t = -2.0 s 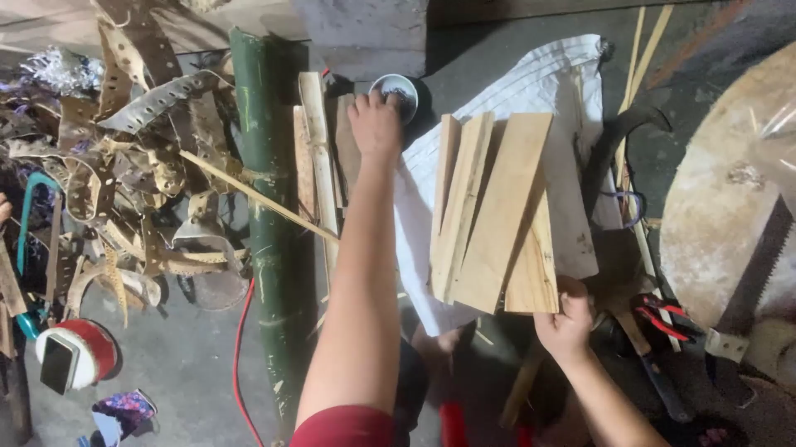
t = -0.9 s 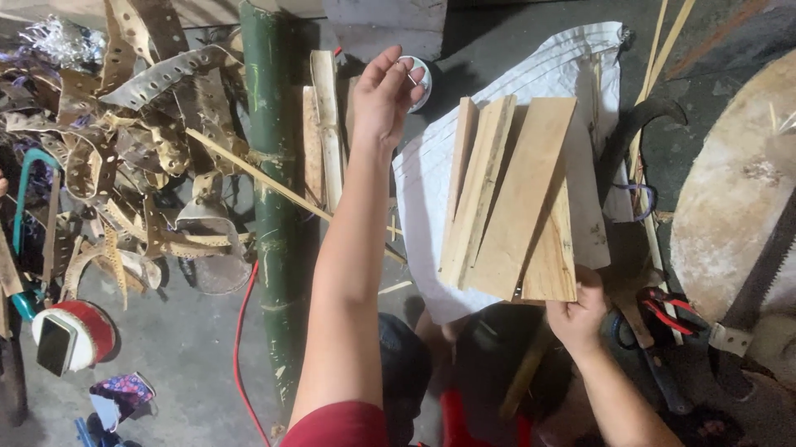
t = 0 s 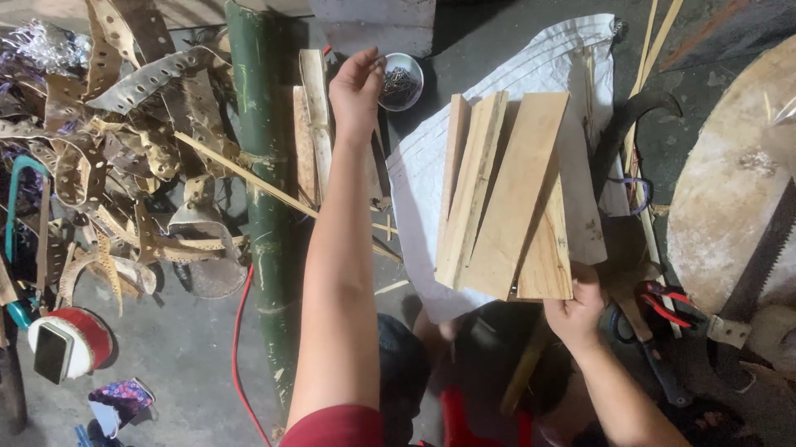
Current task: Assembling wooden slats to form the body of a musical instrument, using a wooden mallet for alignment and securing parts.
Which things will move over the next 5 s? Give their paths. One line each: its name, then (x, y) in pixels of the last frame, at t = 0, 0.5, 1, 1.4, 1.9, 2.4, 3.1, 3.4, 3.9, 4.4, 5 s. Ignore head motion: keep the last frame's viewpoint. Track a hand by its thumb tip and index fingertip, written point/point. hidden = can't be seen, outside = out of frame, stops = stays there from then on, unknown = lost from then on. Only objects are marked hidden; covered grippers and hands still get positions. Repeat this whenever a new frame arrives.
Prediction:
wooden slat assembly: (504, 199) (508, 196) (505, 174) (528, 137) (526, 138) (519, 139) (523, 142) stops
small metal nail: (377, 60) (392, 133) (419, 263) (444, 327) (541, 259) (531, 247) (517, 264) hidden hidden hidden hidden
left hand: (380, 70)/(375, 51) (370, 53)/(354, 32) (406, 262)/(405, 244) (441, 328)/(437, 317) (525, 277)/(525, 273) (509, 255)/(507, 255) (509, 264)/(508, 262) (521, 263)/(525, 255) (516, 238)/(522, 228) stops
right hand: (552, 283)/(567, 271) (551, 282)/(566, 268) (540, 248)/(553, 248) (566, 214)/(569, 213) (566, 217)/(565, 215) (569, 219)/(567, 210) (572, 219)/(570, 210) (568, 220)/(568, 214) (570, 221)/(566, 213) (571, 224)/(570, 219) (570, 228)/(570, 222)

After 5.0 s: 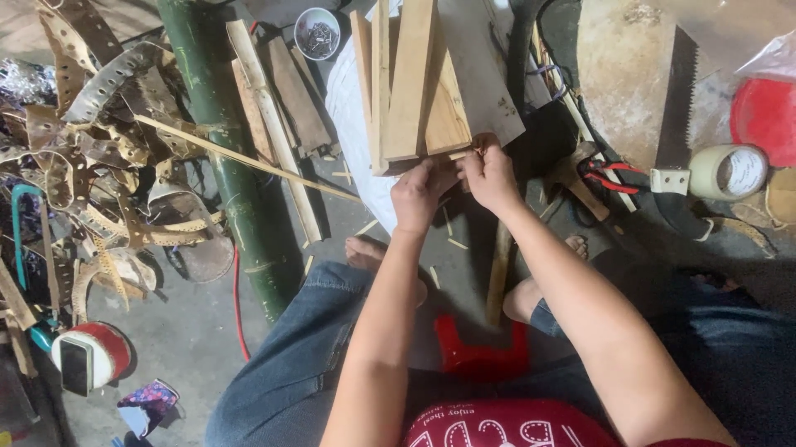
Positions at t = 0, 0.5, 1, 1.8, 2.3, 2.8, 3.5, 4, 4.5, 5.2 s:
claw hammer with wooden handle: (596, 207) (596, 207) (581, 194) (531, 201) (469, 186) stops
right hand: (470, 151)/(470, 148) (508, 167)/(513, 148) (583, 208)/(598, 193) (534, 226)/(555, 236) (486, 208)/(501, 198) (483, 208)/(499, 200) (487, 207)/(505, 200) (483, 206)/(500, 203) (488, 205)/(502, 198) (488, 202)/(505, 193)

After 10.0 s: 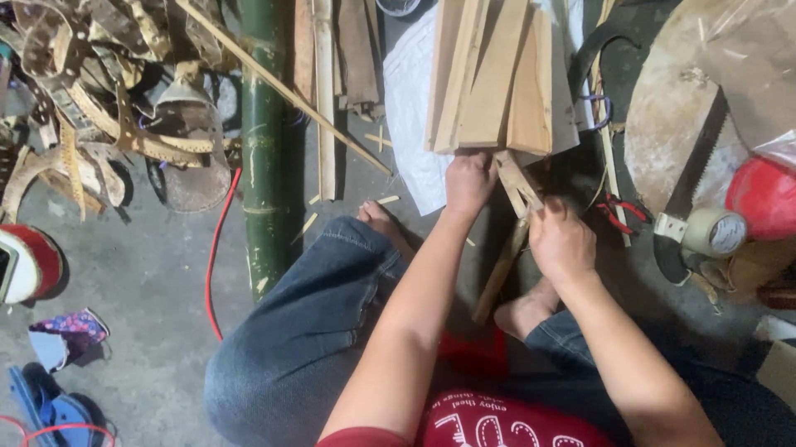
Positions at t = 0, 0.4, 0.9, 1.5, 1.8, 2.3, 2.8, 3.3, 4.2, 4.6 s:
wooden slat assembly: (491, 77) (490, 74) (490, 74) (490, 74) (492, 74) (489, 75) (491, 77) (477, 77) (466, 86) (480, 77)
claw hammer with wooden handle: (521, 187) (520, 183) (526, 190) (521, 183) (523, 185) (521, 186) (537, 195) (585, 202) (564, 220) hidden
left hand: (491, 163)/(487, 167) (493, 160)/(483, 168) (493, 160)/(482, 168) (491, 160)/(482, 169) (494, 160)/(485, 168) (489, 160)/(481, 168) (490, 159)/(482, 165) (469, 167)/(468, 163) (431, 152)/(396, 121) (432, 154)/(400, 119)
right hand: (534, 211)/(546, 208) (532, 204)/(548, 202) (536, 214)/(551, 212) (531, 205)/(545, 204) (536, 209)/(546, 205) (537, 210)/(546, 206) (550, 223)/(559, 219) (593, 230)/(598, 231) (579, 222)/(584, 215) (520, 63)/(527, 82)

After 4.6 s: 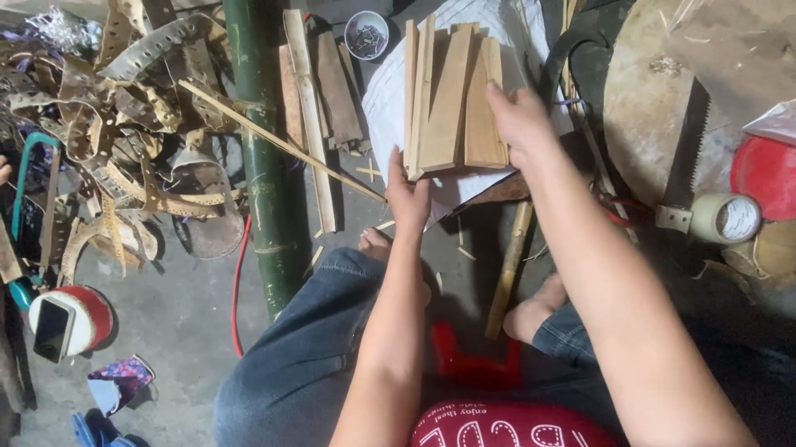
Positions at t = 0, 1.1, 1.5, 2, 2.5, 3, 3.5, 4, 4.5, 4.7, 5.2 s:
left hand: (425, 176)/(391, 149) (434, 164)/(405, 133) (419, 178)/(402, 139) (431, 185)/(413, 147) (409, 161)/(408, 152) (416, 161)/(412, 142) (414, 157)/(409, 138) (414, 154)/(409, 138) (423, 161)/(415, 138) (430, 157)/(422, 137) (421, 151)/(424, 139)
right hand: (486, 81)/(505, 94) (498, 97)/(494, 101) (492, 99)/(492, 99) (494, 100)/(495, 98) (496, 104)/(509, 90) (520, 97)/(526, 85) (531, 162)/(530, 119) (529, 152)/(521, 129) (528, 144)/(516, 124) (537, 143)/(527, 118) (532, 151)/(528, 115)

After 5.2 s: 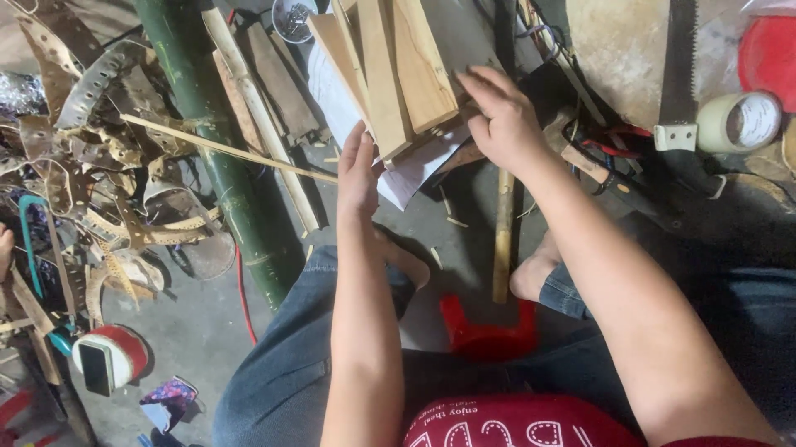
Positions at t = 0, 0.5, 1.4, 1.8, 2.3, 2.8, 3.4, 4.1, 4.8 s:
wooden slat assembly: (388, 77) (391, 78) (396, 85) (397, 82) (402, 81) (417, 80) (413, 83) (411, 91) (409, 89)
left hand: (364, 138)/(369, 122) (364, 140)/(355, 124) (385, 160)/(388, 150) (382, 162)/(388, 151) (406, 169)/(386, 146) (385, 177)/(369, 158) (385, 173)/(379, 161) (415, 174)/(377, 155) (419, 177)/(424, 180)
right hand: (478, 110)/(461, 72) (430, 153)/(431, 160) (429, 155)/(429, 154) (429, 154)/(435, 162) (465, 144)/(468, 150) (483, 142)/(486, 146) (459, 137)/(466, 145) (441, 148)/(448, 156) (436, 148)/(440, 151)

